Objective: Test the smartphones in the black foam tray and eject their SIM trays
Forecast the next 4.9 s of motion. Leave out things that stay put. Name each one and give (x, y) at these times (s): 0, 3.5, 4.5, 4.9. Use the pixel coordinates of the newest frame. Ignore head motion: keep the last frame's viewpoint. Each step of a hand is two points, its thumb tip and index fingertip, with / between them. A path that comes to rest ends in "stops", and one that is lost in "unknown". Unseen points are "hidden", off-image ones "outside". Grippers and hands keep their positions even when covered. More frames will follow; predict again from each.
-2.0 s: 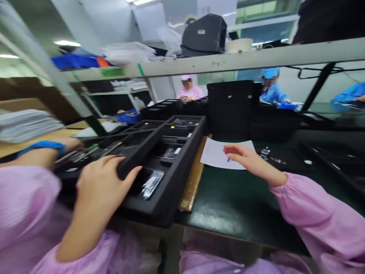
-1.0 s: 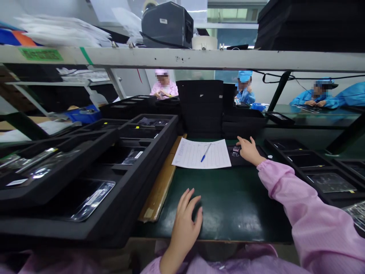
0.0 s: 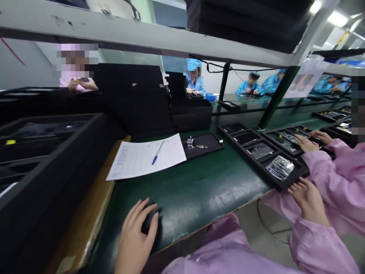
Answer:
black foam tray with four slots: (259, 152) (190, 209) (186, 202) (186, 202)
smartphone with yellow tag: (233, 128) (111, 234) (122, 226) (122, 226)
smartphone with yellow tag: (245, 138) (170, 208) stops
smartphone with yellow tag: (259, 151) (205, 195) (204, 191) (204, 191)
smartphone in plastic film: (280, 167) (221, 189) (225, 180) (225, 180)
left hand: (155, 215)/(156, 208) (128, 267)/(154, 272) (143, 209)/(134, 188) (144, 206)/(134, 187)

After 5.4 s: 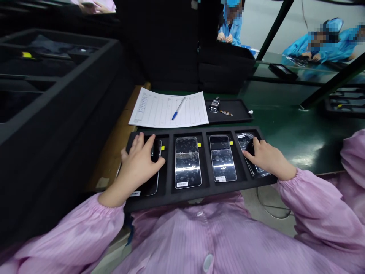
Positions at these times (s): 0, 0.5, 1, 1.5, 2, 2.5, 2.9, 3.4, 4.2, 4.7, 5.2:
left hand: (161, 155)/(152, 135) (160, 156)/(152, 136) (200, 153)/(200, 136) (197, 158)/(196, 136) (187, 173)/(185, 154) (134, 177)/(136, 156) (144, 195)/(156, 183) (178, 168)/(176, 148) (154, 179)/(163, 163) (147, 185)/(154, 168) (130, 198)/(143, 183)
right hand: (243, 151)/(255, 141) (243, 149)/(254, 139) (212, 152)/(227, 139) (218, 156)/(230, 141) (227, 161)/(227, 146) (269, 160)/(266, 146) (251, 182)/(244, 163) (253, 170)/(237, 159) (248, 167)/(240, 156) (258, 167)/(251, 159) unknown

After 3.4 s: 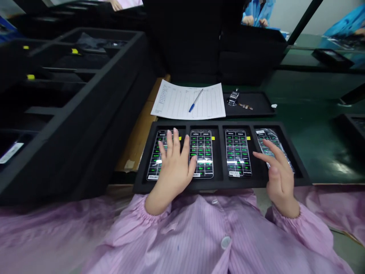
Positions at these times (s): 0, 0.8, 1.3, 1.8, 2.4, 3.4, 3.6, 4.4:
left hand: (193, 158)/(192, 139) (172, 165)/(180, 152) (165, 170)/(172, 156) (151, 179)/(162, 168) (180, 164)/(187, 150) (174, 162)/(183, 147) (176, 162)/(183, 149) (191, 180)/(197, 164)
right hand: (273, 168)/(255, 154) (267, 165)/(258, 152) (278, 166)/(270, 156) unknown

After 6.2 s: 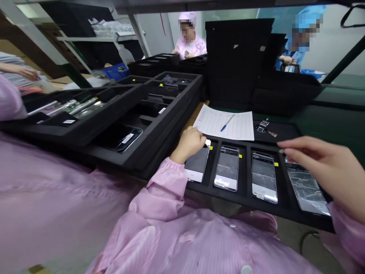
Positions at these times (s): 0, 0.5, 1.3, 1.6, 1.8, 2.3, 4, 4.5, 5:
smartphone with yellow tag: (197, 161) (207, 153) (214, 156) (217, 159) (226, 167) (229, 164) (199, 157) stops
small SIM tray: (282, 151) (237, 191) (233, 189) (233, 194) hidden hidden hidden hidden hidden
left hand: (202, 138)/(204, 142) (209, 154)/(206, 148) (217, 155)/(208, 144) (219, 158)/(210, 146) (228, 161)/(223, 155) (228, 158)/(225, 157) (234, 156)/(229, 156) (239, 153)/(231, 153) (233, 172)/(231, 163)
right hand: (285, 149)/(278, 147) (241, 197)/(243, 202) (235, 188)/(238, 193) (236, 191)/(238, 195) (234, 195)/(239, 194) (238, 191)/(241, 190) unknown

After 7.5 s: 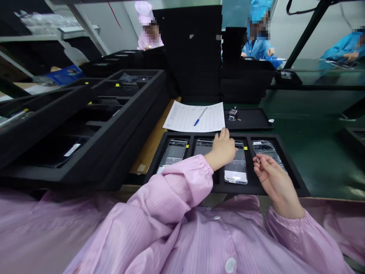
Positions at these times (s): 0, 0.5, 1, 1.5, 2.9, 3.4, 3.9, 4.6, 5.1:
smartphone with yellow tag: (236, 161) (236, 162) (235, 149) (237, 134) (244, 145) (240, 160) stops
smartphone in plastic film: (269, 158) (269, 158) (269, 158) (269, 158) (269, 158) (269, 158) (273, 164) (281, 163) (288, 147)
small SIM tray: (239, 119) (239, 119) (239, 119) (239, 119) hidden (238, 119) (252, 107) (297, 167) (303, 175)
left hand: (238, 150)/(238, 145) (237, 138)/(232, 143) (233, 144)/(232, 138) (230, 131)/(224, 130) (230, 138)/(232, 136) (238, 153)/(232, 146) (266, 152)/(264, 145) (281, 163)/(282, 156) (276, 145)/(279, 141)
right hand: (260, 157)/(258, 157) (264, 157)/(258, 157) (261, 165)/(261, 164) (257, 164)/(259, 173) (250, 173)/(250, 160) (236, 116)/(239, 114) (254, 108)/(253, 108) (302, 171)/(297, 174) (306, 176)/(306, 186)

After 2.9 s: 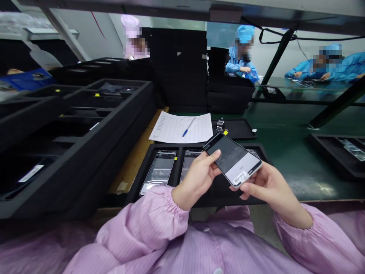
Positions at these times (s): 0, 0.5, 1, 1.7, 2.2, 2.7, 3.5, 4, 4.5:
smartphone with yellow tag: (232, 159) (229, 171) stops
smartphone in plastic film: (256, 169) (256, 169) (260, 173) (267, 172) (271, 157) (276, 151) (264, 176) (257, 170) (257, 170)
small SIM tray: hidden (226, 130) (237, 119) (279, 175) (285, 183) (278, 188) hidden hidden hidden
left hand: (219, 150)/(221, 148) (227, 163)/(221, 156) (253, 161)/(250, 154) (266, 171)/(266, 164) (261, 155)/(263, 152) (270, 152)/(263, 141) (266, 176)/(263, 167) (196, 178)/(196, 153) (151, 170)/(153, 159)
right hand: (239, 185)/(239, 171) (224, 127)/(226, 125) (239, 120)/(238, 121) (283, 179)/(280, 182) (288, 184)/(288, 193) (281, 184)/(280, 187) (285, 193)/(283, 183) (277, 174)/(274, 168) (264, 167)/(266, 159)

